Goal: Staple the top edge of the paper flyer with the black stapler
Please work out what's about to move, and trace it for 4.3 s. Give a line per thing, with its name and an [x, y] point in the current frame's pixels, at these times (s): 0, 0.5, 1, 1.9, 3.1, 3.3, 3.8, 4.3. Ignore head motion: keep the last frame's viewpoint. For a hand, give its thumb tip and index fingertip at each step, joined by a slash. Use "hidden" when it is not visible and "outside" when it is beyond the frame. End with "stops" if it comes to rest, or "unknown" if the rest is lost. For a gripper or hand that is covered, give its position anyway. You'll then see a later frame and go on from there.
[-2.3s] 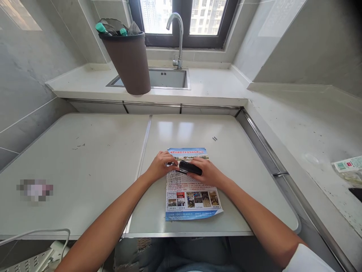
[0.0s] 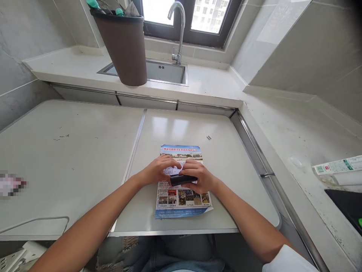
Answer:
black stapler: [184, 180] [211, 145] [209, 152] [206, 152] [206, 151] [209, 147] [176, 169] hidden
printed paper flyer: [182, 185] [182, 185] [174, 180] [175, 182] [176, 183] [175, 184] [175, 186] hidden
left hand: [175, 175]/[180, 170] [167, 155]/[168, 149] [163, 154]/[166, 146] [164, 153]/[166, 146] [161, 154]/[164, 149] [161, 154]/[163, 149] [154, 150]/[162, 147] [154, 149]/[162, 150]
right hand: [182, 185]/[179, 179] [212, 148]/[209, 140] [211, 153]/[204, 147] [208, 153]/[198, 145] [212, 155]/[205, 147] [216, 152]/[213, 147] [181, 174]/[179, 169] unknown

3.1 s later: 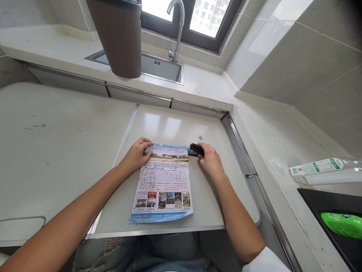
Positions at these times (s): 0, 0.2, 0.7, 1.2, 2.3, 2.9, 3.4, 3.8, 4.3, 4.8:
black stapler: [196, 150] [200, 147] [165, 168] hidden [200, 166] [156, 164] [137, 162] stops
printed paper flyer: [165, 181] [165, 182] [164, 184] hidden [198, 180] [154, 182] [137, 179] stops
pair of small staple strips: [200, 138] [200, 138] [200, 138] [200, 138] [200, 138] [169, 134] [143, 130] stops
left hand: [151, 152]/[155, 147] [151, 152]/[154, 147] [144, 147]/[152, 144] [144, 146]/[152, 147] [143, 147]/[147, 150] [99, 132]/[92, 139] [101, 133]/[94, 139] [105, 131]/[96, 138] [112, 134]/[101, 138] [113, 134]/[103, 138]
right hand: [202, 155]/[196, 146] [206, 151]/[203, 147] [170, 173]/[169, 167] unknown

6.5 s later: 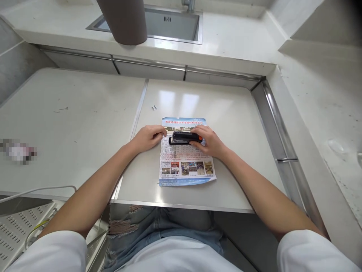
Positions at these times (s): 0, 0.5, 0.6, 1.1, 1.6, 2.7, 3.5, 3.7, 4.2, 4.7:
black stapler: [186, 138] [187, 137] [187, 138] [187, 139] [186, 137] [187, 137] [208, 121] [198, 128] [189, 138] [189, 136]
left hand: [161, 135]/[165, 137] [169, 142]/[169, 139] [170, 143]/[169, 139] [171, 145]/[167, 141] [172, 143]/[167, 140] [169, 126]/[171, 128] [163, 117]/[163, 129] [165, 125]/[166, 136] [172, 145]/[176, 144] [177, 154]/[174, 161]
right hand: [190, 142]/[189, 136] [203, 129]/[203, 140] [203, 129]/[203, 141] [201, 132]/[214, 141] [196, 139]/[195, 134] [188, 142]/[182, 138] [205, 125]/[209, 120] [197, 133]/[200, 127] [188, 143]/[188, 134] [175, 161]/[175, 162]

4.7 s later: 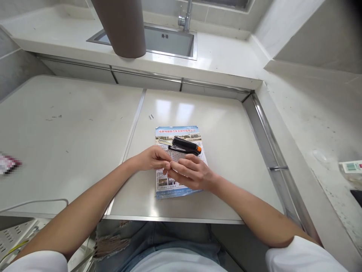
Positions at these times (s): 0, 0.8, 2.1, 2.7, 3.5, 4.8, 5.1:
black stapler: [186, 146] [186, 146] [186, 146] [200, 130] [188, 146] [190, 146] [193, 143]
left hand: [174, 165]/[171, 171] [159, 136]/[167, 129] [148, 129]/[152, 129] [150, 131]/[153, 128] [165, 138]/[168, 137] [168, 148]/[172, 147] [164, 143]/[167, 146]
right hand: [172, 172]/[172, 173] [195, 148]/[188, 144] [188, 153]/[183, 142] [199, 134]/[201, 123] [188, 149]/[183, 139] [189, 150]/[184, 140] [192, 147]/[189, 137]

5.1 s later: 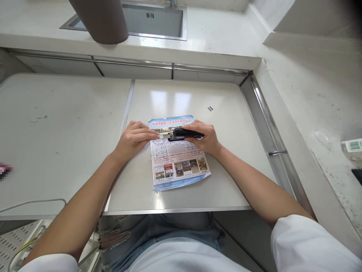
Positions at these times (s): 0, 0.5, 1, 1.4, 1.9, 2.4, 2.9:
black stapler: [186, 134] [178, 143] [197, 123] [213, 122] [207, 127] [209, 129] [204, 128]
printed paper flyer: [177, 153] [177, 153] [177, 153] [173, 152] [168, 147] [168, 151] [169, 154]
left hand: [156, 137]/[159, 139] [167, 142]/[164, 142] [157, 132]/[158, 124] [154, 134]/[156, 124] [151, 129]/[149, 114] [154, 131]/[152, 116] [156, 132]/[155, 119]
right hand: [185, 138]/[181, 128] [177, 147]/[172, 139] [194, 128]/[193, 114] [212, 126]/[209, 115] [209, 132]/[202, 123] [208, 133]/[202, 125] [202, 130]/[193, 123]

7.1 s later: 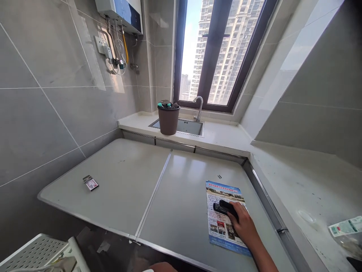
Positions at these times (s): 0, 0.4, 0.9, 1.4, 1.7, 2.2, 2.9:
black stapler: [226, 209] [227, 210] [227, 211] [222, 212] [222, 212] [208, 208] [173, 199]
printed paper flyer: [226, 216] [226, 216] [226, 216] [226, 216] [226, 216] [208, 214] [173, 206]
right hand: [229, 212]/[227, 205] [229, 212]/[227, 204] [228, 212]/[227, 204] [223, 214]/[222, 206] [238, 192]/[233, 188] [202, 181]/[207, 173] [185, 173]/[185, 172]

